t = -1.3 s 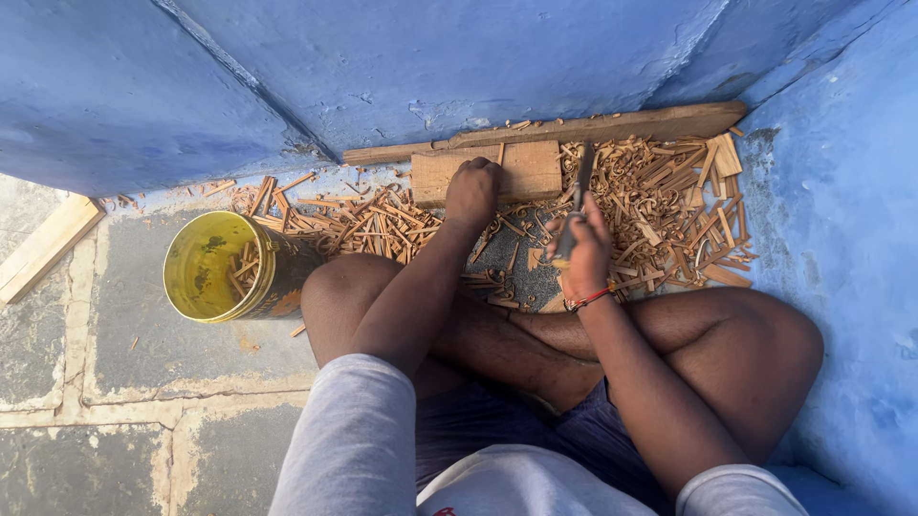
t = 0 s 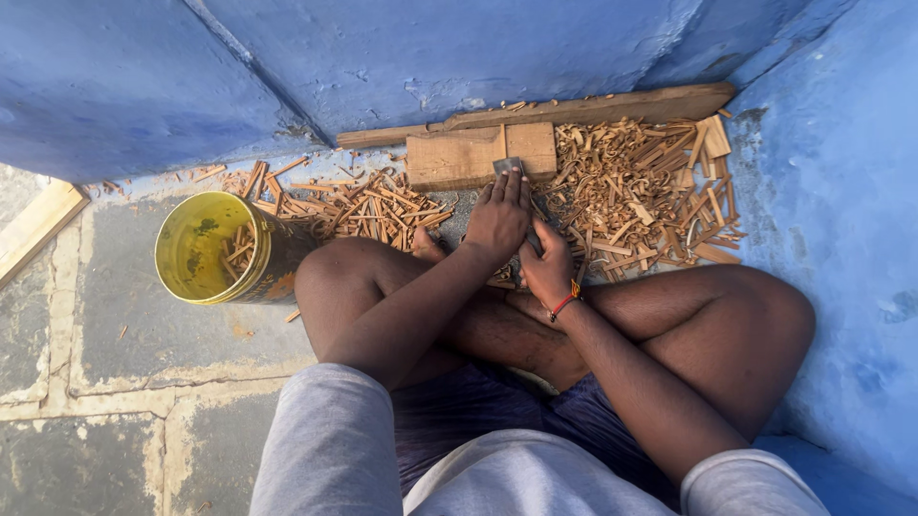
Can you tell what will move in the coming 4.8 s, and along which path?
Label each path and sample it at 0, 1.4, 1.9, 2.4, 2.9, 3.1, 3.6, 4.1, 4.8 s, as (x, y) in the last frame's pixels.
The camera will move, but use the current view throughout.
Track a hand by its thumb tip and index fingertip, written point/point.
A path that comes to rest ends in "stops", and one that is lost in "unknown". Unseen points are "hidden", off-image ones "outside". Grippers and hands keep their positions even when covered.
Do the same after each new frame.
wide metal chisel: (522, 209) (515, 173) (550, 189) (550, 186) (541, 170) (534, 169) (575, 158) (512, 180) (498, 178)
thin wooden stick: (503, 142) (503, 142) (511, 127) (518, 125) (514, 127) (512, 143) hidden hidden hidden
left hand: (521, 212)/(522, 176) (507, 187)/(504, 135) (508, 161)/(519, 143) (514, 158)/(518, 151) (502, 133)/(509, 122) (502, 135)/(512, 125) (385, 165)/(382, 141) (223, 229)/(219, 242) (628, 143)/(634, 140)
right hand: (521, 244)/(524, 213) (517, 200)/(521, 174) (557, 201)/(558, 177) (555, 201)/(556, 180) (536, 189)/(543, 168) (534, 187)/(537, 166) (564, 192)/(579, 164) (508, 207)/(518, 182) (492, 205)/(504, 180)

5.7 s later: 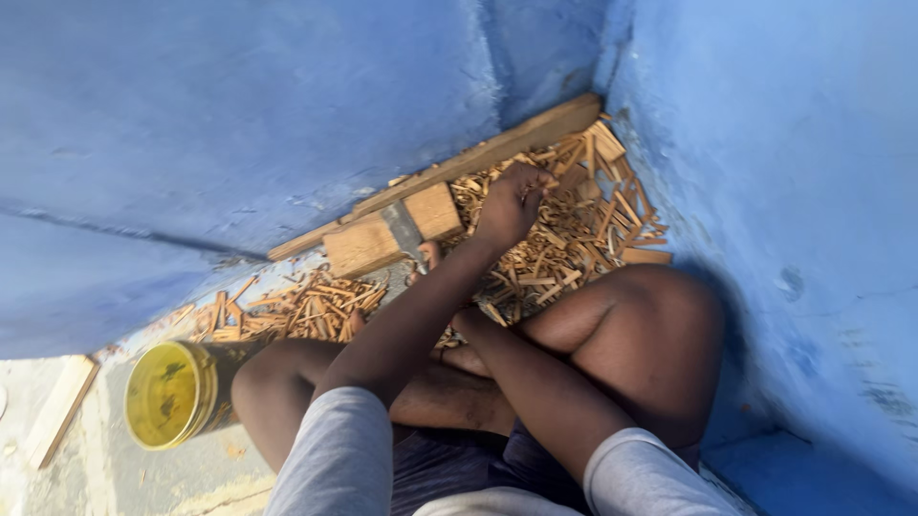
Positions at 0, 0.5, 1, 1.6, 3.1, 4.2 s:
wide metal chisel: (415, 251) (449, 241) (450, 256) (444, 259) (449, 252) (438, 257)
thin wooden stick: (548, 185) (399, 229) (402, 213) (402, 212) (226, 279) hidden
left hand: (543, 188)/(545, 176) (390, 233)/(396, 224) (405, 230)/(400, 230) (407, 231)/(407, 220) (225, 263)/(220, 249) (560, 272)/(547, 200)
right hand: (412, 276)/(418, 254) (444, 263)/(454, 247) (447, 278)/(455, 258) (439, 285)/(450, 249) (441, 273)/(458, 241) (421, 281)/(445, 259)

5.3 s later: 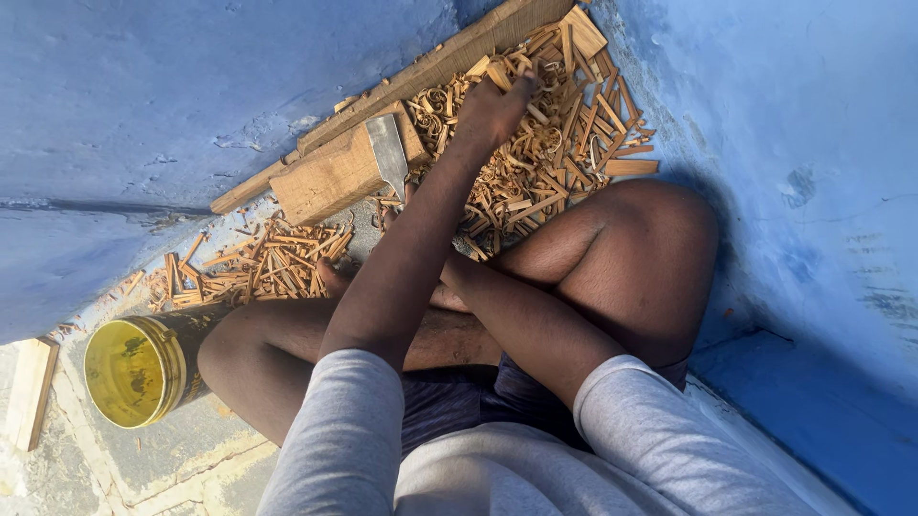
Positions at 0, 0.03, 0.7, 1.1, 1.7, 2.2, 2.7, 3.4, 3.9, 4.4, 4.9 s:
wide metal chisel: (399, 185) (399, 184) (412, 180) (431, 186) (429, 176) (438, 175) (426, 179) (415, 188) (383, 219) (388, 213) (445, 186)
short flat wood piece: (498, 76) (501, 76) (435, 147) (382, 184) (399, 188) (395, 207) (401, 186) (382, 163) hidden hidden hidden
left hand: (529, 70)/(509, 102) (531, 72)/(510, 102) (433, 161)/(446, 161) (384, 183)/(381, 187) (402, 182)/(400, 191) (399, 195)/(395, 197) (399, 186)/(411, 191) (375, 167)/(380, 178) (488, 152)/(500, 135) (483, 157)/(491, 137) (358, 166)/(360, 157)
right hand: (384, 231)/(399, 209) (384, 231)/(398, 209) (398, 226)/(406, 214) (416, 214)/(424, 207) (404, 204)/(421, 186) (400, 210)/(428, 192) (399, 213)/(416, 196) (405, 210)/(415, 210) (385, 256)/(387, 225) (399, 251)/(398, 221) (433, 205)/(439, 199)

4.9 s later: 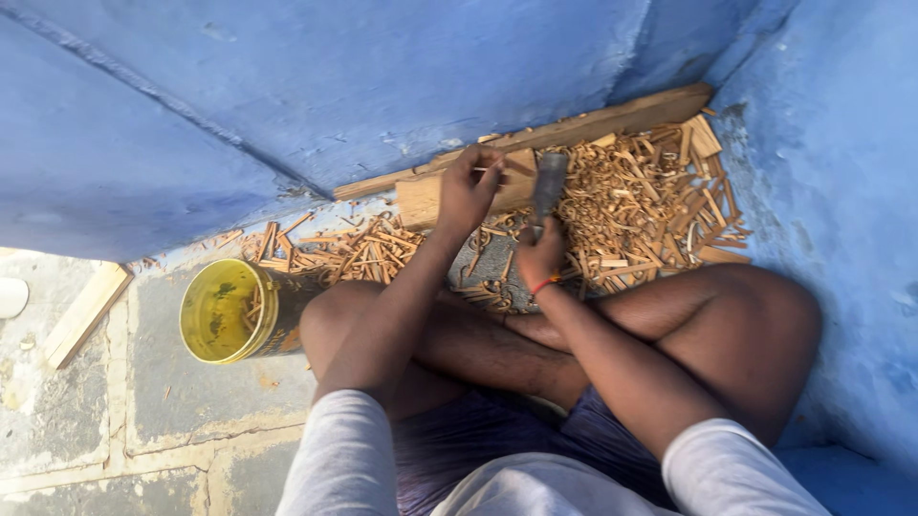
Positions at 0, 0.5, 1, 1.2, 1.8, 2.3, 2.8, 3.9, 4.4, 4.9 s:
wide metal chisel: (541, 214) (521, 221) (514, 228) (522, 230) (513, 246) (506, 225) (503, 220) (526, 224) (526, 228) (518, 243)
left hand: (497, 165)/(500, 159) (488, 194)/(493, 188) (485, 190)/(489, 186) (483, 189)/(488, 178) (542, 226)/(531, 238) (531, 192)/(524, 211) (529, 186)/(523, 202) (488, 197)/(492, 190) (492, 194)/(493, 188) (545, 225)/(539, 231)
right hand: (524, 227)/(531, 224) (508, 243)/(510, 234) (515, 244)/(527, 219) (512, 251)/(531, 218) (508, 270)/(509, 270) (502, 252)/(505, 252) (499, 241)/(500, 239) (523, 243)/(533, 213) (518, 250)/(534, 217) (512, 272)/(517, 265)

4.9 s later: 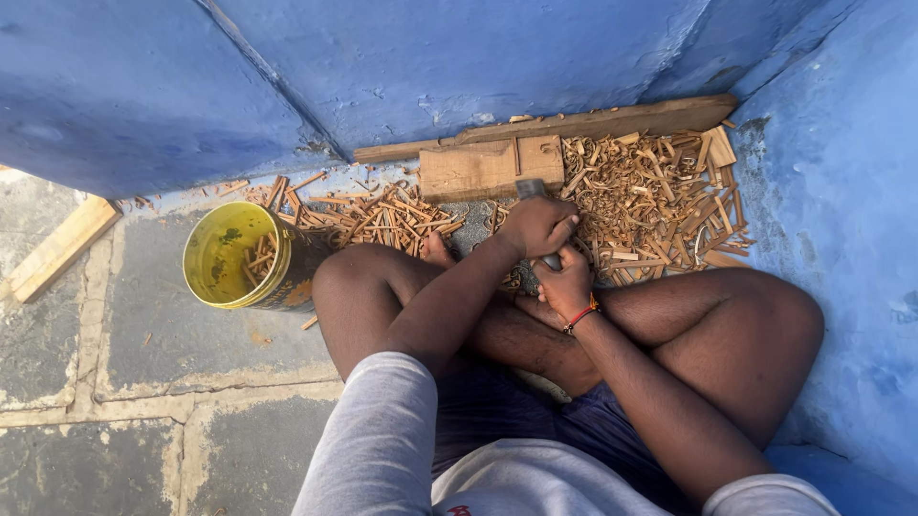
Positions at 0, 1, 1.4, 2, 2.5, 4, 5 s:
wide metal chisel: (542, 234) (529, 198) (556, 194) (554, 212) (544, 223) (544, 198) (557, 204)
left hand: (574, 219)/(564, 224) (551, 162)/(551, 174) (491, 154)/(493, 146) (521, 176)/(523, 169) (559, 196)/(555, 196) (511, 142)/(518, 154) (522, 151)/(532, 147)
right hand: (533, 261)/(538, 256) (525, 224)/(526, 220) (548, 216)/(562, 187) (548, 232)/(562, 202) (533, 249)/(546, 226) (534, 221)/(552, 189) (549, 223)/(565, 194)

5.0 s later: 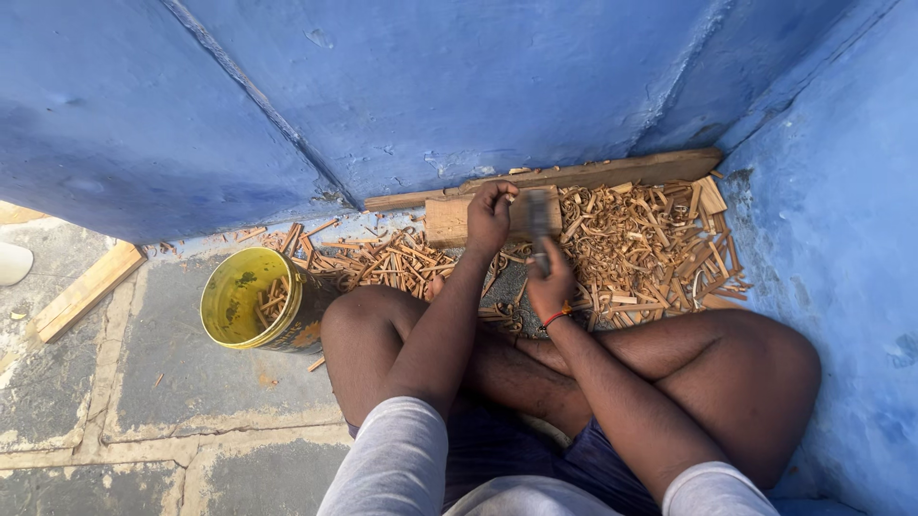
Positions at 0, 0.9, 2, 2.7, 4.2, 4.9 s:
thin wooden stick: (509, 196) (502, 183) (506, 221) (509, 191) stops
left hand: (505, 196)/(513, 192) (511, 199)/(495, 170) (509, 228)/(507, 217) (523, 219)/(526, 199) (505, 216)/(506, 208) (533, 225)/(534, 220)

